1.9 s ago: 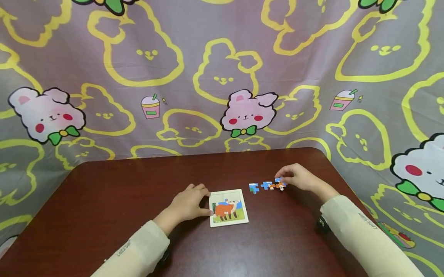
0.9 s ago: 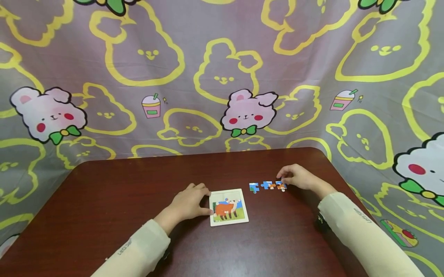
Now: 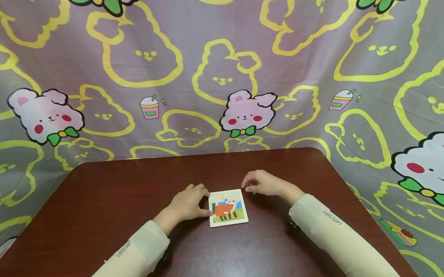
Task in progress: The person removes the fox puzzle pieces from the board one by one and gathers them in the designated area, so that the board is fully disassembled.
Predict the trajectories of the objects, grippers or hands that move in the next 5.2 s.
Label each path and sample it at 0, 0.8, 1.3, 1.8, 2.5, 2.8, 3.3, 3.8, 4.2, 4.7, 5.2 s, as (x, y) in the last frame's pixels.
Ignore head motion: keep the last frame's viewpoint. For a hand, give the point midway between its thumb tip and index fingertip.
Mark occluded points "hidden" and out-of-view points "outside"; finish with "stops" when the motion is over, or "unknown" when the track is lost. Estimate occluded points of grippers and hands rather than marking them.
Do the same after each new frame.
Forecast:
orange and dark green fox rump puzzle piece: (218, 208) (218, 208) (218, 208) (219, 207) (219, 207) (219, 207) (220, 204) (229, 200) (237, 196) (246, 194) (254, 197)
right hand: (244, 190) (222, 203) (220, 206) (221, 205) (220, 205) (219, 205) (221, 200) (230, 196) (238, 193) (248, 192) (256, 194)

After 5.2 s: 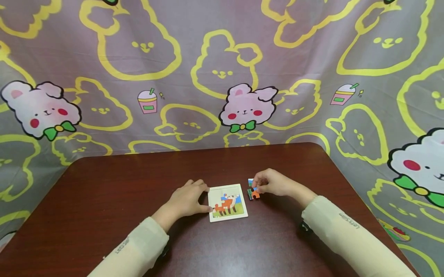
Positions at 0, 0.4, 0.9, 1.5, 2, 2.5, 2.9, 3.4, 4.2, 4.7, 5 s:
orange and blue fox body puzzle piece: (227, 201) (227, 201) (227, 201) (227, 201) (227, 201) (227, 201) (226, 201) (227, 200) (226, 201) (230, 197) (236, 195)
right hand: (255, 191) (259, 192) (260, 192) (241, 194) (228, 200) (226, 200) (227, 201) (226, 199) (224, 196) (229, 191) (236, 189)

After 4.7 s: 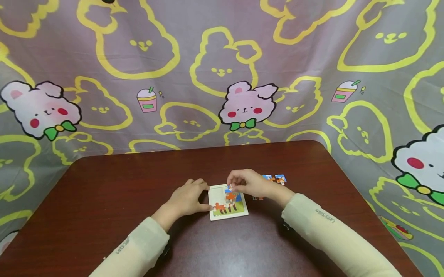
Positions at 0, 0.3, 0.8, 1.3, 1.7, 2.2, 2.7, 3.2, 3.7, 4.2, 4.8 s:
orange and blue fox body puzzle piece: (230, 195) (236, 193) (250, 190) (260, 188) (266, 190) (271, 193) (272, 193) (272, 193) (271, 195) (271, 195) hidden
right hand: (229, 189) (236, 187) (250, 184) (261, 182) (267, 182) (272, 186) (273, 186) (273, 186) (272, 184) (251, 189) (235, 197)

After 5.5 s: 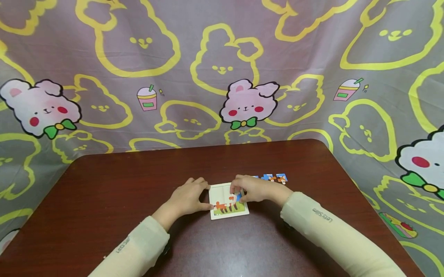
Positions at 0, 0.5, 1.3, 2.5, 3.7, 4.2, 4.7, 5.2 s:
white and blue fox face puzzle piece: (237, 198) (236, 197) (236, 197) (246, 191) (284, 186) (286, 188) stops
right hand: (235, 200) (235, 199) (235, 198) (246, 190) (283, 186) (285, 188) stops

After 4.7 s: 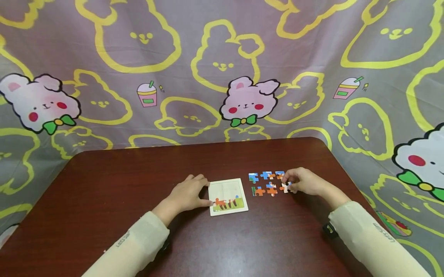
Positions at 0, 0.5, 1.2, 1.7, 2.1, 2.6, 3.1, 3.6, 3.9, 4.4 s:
right hand: (286, 187) (288, 185) (264, 184) (238, 192) (224, 198) (220, 203) stops

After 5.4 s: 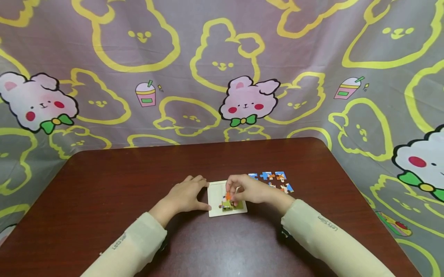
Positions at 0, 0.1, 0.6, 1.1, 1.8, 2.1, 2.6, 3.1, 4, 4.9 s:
fox tail and grass puzzle piece: (228, 202) (230, 201) (241, 197) (251, 195) (261, 204) (262, 207) stops
right hand: (229, 197) (231, 196) (242, 192) (253, 191) (263, 199) (265, 202) (263, 203) (254, 197) (230, 204) (231, 204)

